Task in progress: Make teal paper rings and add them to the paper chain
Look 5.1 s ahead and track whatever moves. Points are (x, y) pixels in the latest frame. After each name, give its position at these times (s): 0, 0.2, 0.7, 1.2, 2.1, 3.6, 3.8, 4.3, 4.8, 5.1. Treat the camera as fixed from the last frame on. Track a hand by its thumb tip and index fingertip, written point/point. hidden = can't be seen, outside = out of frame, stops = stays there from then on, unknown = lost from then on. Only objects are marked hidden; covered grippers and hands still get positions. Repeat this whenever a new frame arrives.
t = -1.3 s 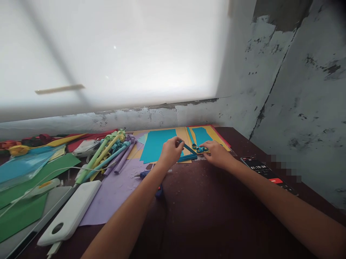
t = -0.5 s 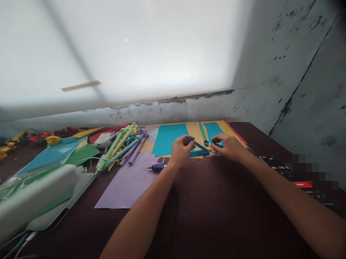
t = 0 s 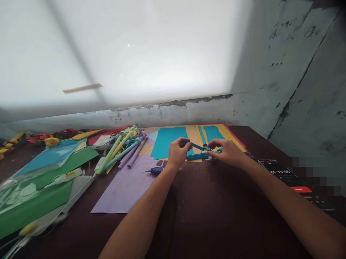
teal paper strip: (197, 146) (199, 145) (198, 143) (194, 147) (204, 156) (205, 161) (205, 160) stops
teal paper ring: (218, 150) (220, 148) (224, 149) (224, 151) (234, 149) stops
left hand: (192, 142)/(191, 141) (192, 141)/(191, 141) (191, 138)/(190, 137) (189, 138)/(188, 137) (202, 144)/(201, 144) (205, 151)/(205, 149) stops
right hand: (208, 151)/(208, 148) (208, 150)/(208, 147) (201, 160)/(197, 154) (227, 153)/(219, 150) (203, 148)/(202, 147) (205, 150)/(206, 149) stops

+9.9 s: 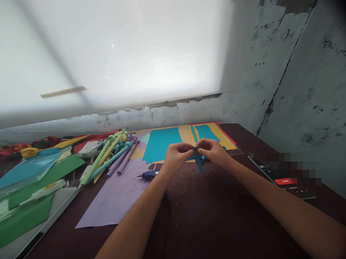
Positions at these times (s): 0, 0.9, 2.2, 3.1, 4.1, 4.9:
teal paper strip: (198, 159) (197, 157) (195, 151) (194, 148) stops
right hand: (196, 151)/(198, 150) (196, 151)/(197, 150) (194, 151)/(196, 152) (192, 151)/(192, 155) stops

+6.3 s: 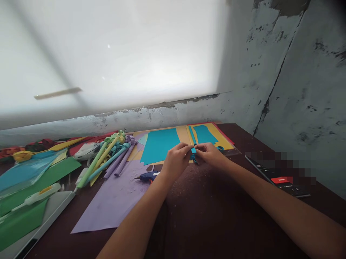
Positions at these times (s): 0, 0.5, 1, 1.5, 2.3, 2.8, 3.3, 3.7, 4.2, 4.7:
left hand: (190, 151)/(196, 148) (190, 149)/(194, 149) (186, 152)/(195, 151) (191, 150)/(191, 156) (191, 149)/(193, 155) (194, 152)/(195, 150) (195, 153)/(195, 151) stops
right hand: (191, 151)/(194, 157) (189, 152)/(193, 158) (190, 152)/(193, 161) (190, 153)/(192, 160) (192, 151)/(193, 151) (194, 151)/(195, 149) (193, 151)/(195, 150) stops

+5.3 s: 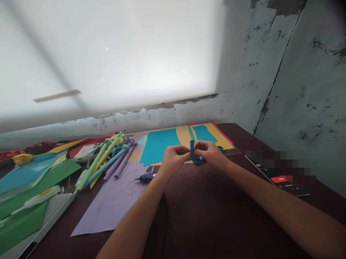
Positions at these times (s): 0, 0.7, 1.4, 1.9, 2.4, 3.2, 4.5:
teal paper strip: (192, 149) (193, 153) (193, 158) (194, 158) (194, 160) (196, 164) (197, 148)
left hand: (192, 155)/(193, 155) (191, 155)/(192, 155) (192, 157)/(193, 157) (192, 155)/(192, 156) (192, 155)/(192, 156) (192, 155)/(193, 156) (200, 155)/(200, 160)
right hand: (193, 152)/(194, 152) (193, 152)/(194, 152) (195, 155)/(194, 154) (194, 155)/(193, 155) (195, 155)/(194, 154) (194, 155)/(194, 154) (194, 144)/(199, 142)

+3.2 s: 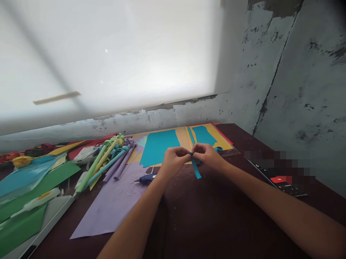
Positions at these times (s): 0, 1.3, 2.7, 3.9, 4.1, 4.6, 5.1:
teal paper strip: (195, 165) (196, 149) (194, 148) stops
left hand: (192, 156)/(192, 156) (200, 155)/(199, 160) (194, 158)/(195, 153) (190, 144)/(184, 141) (190, 144)/(188, 141) (190, 145)/(191, 145) (193, 148)/(193, 148)
right hand: (193, 155)/(194, 155) (194, 145)/(198, 143) (196, 150)/(197, 146) (193, 145)/(198, 143) (193, 143)/(197, 142) (194, 145)/(193, 144) (195, 147)/(193, 149)

